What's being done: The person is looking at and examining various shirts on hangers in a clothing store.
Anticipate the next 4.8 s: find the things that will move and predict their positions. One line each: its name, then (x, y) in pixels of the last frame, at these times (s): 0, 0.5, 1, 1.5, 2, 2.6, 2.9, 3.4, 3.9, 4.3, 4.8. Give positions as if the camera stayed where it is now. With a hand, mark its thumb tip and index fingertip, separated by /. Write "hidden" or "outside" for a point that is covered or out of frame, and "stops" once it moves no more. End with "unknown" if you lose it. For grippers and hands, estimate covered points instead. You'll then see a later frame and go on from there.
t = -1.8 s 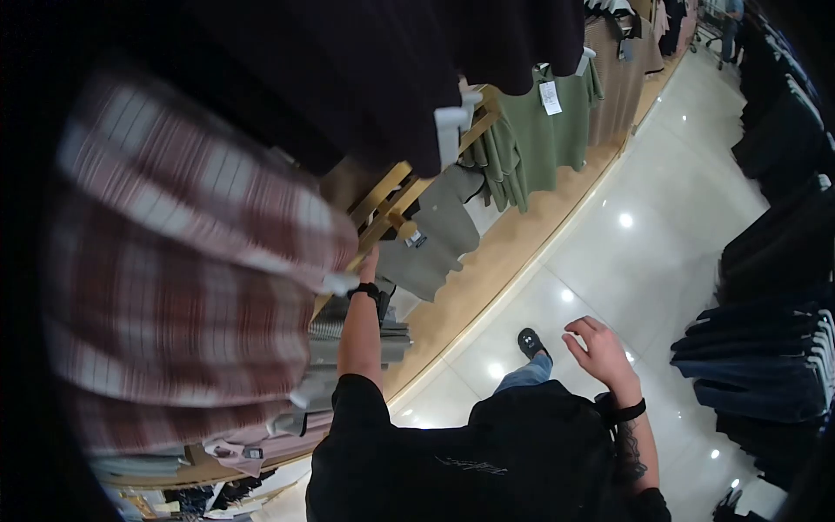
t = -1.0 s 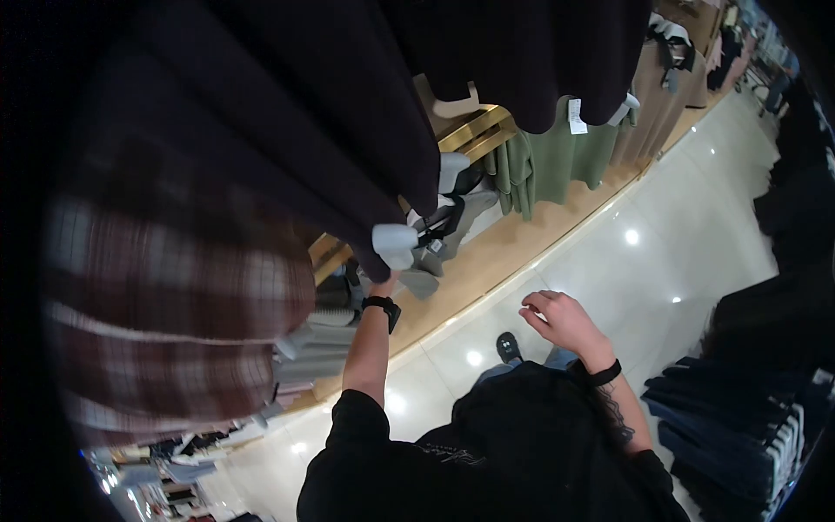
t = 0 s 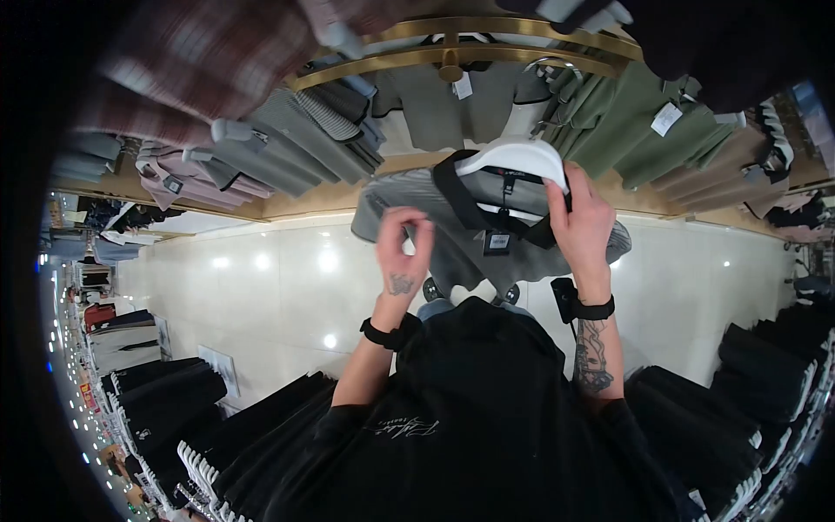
gray polo shirt with black collar on white hanger: (493, 215) (420, 205) (371, 200) (373, 193) (375, 198) (373, 202) (373, 203) (373, 205) (373, 205) (375, 204) (383, 206)
left hand: (435, 227)/(426, 212) (401, 249)/(406, 244) (348, 229)/(373, 227) (349, 233)/(374, 239) (347, 237)/(379, 234) (351, 237)/(381, 231) (351, 235)/(377, 231) (353, 237)/(377, 232) (353, 235)/(375, 233) (369, 249)/(376, 237) (391, 259)/(390, 240)
right hand: (547, 180)/(559, 169) (477, 186)/(490, 173) (423, 172)/(434, 155) (416, 160)/(429, 144) (422, 172)/(436, 156) (417, 179)/(429, 163) (416, 181)/(428, 164) (416, 183)/(426, 164) (414, 184)/(424, 167) (415, 185)/(428, 169) (418, 187)/(432, 171)

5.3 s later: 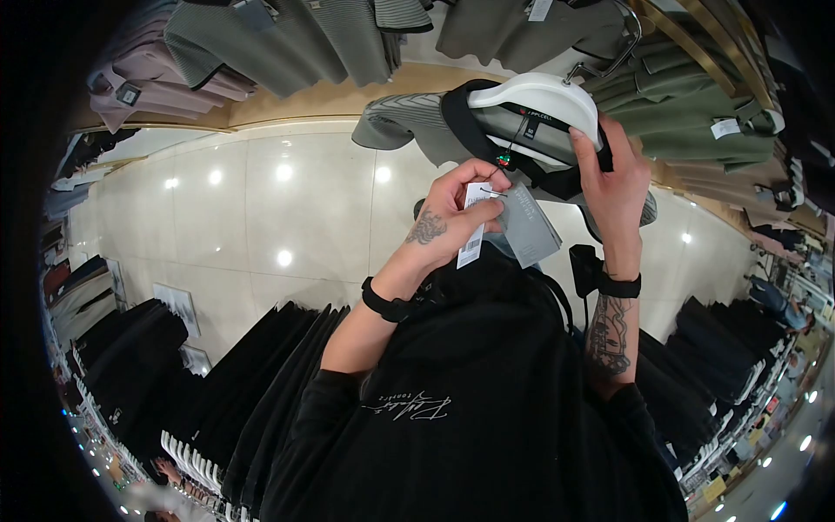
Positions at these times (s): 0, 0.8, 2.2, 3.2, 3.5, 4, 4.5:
gray polo shirt with black collar on white hanger: (511, 137) (514, 139) (529, 140) (582, 145) (597, 150) (618, 159) (628, 159)
left hand: (500, 205)/(504, 186) (499, 197)/(505, 199) (494, 174)/(495, 195) (565, 184)/(575, 178) (577, 178)/(582, 173) (597, 161)/(599, 171) (592, 170)/(597, 170)
right hand: (574, 132)/(592, 119) (578, 136)/(596, 123) (588, 141)/(605, 129) (622, 154)/(635, 145) (631, 161)/(643, 152) (638, 168)/(648, 158) (650, 171)/(661, 163)

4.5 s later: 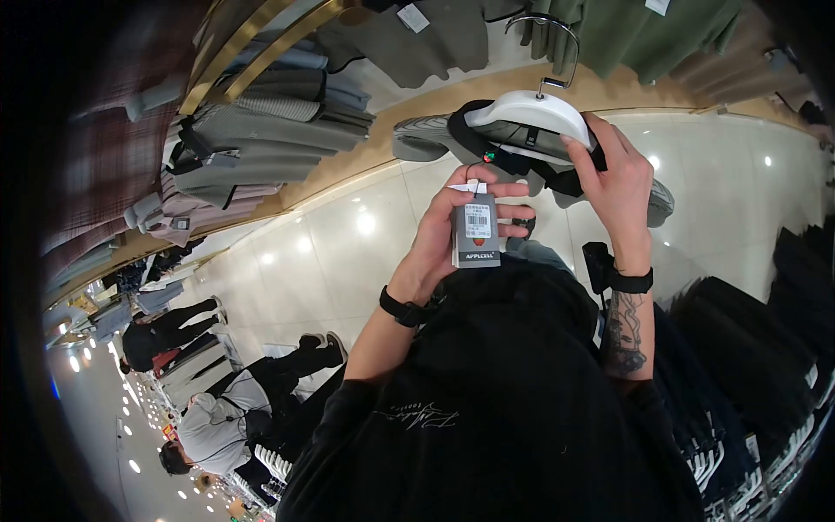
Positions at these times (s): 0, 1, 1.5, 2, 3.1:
gray polo shirt with black collar on white hanger: (524, 144) (520, 144) (523, 146) (523, 147) (377, 213)
left hand: (472, 187)/(490, 177) (462, 200)/(508, 185) (466, 194)/(504, 177) (462, 192)/(501, 177) (341, 217)/(309, 192)
right hand: (569, 137)/(582, 119) (568, 138)/(581, 120) (568, 140)/(581, 122) (567, 141)/(579, 124) (405, 177)/(407, 144)

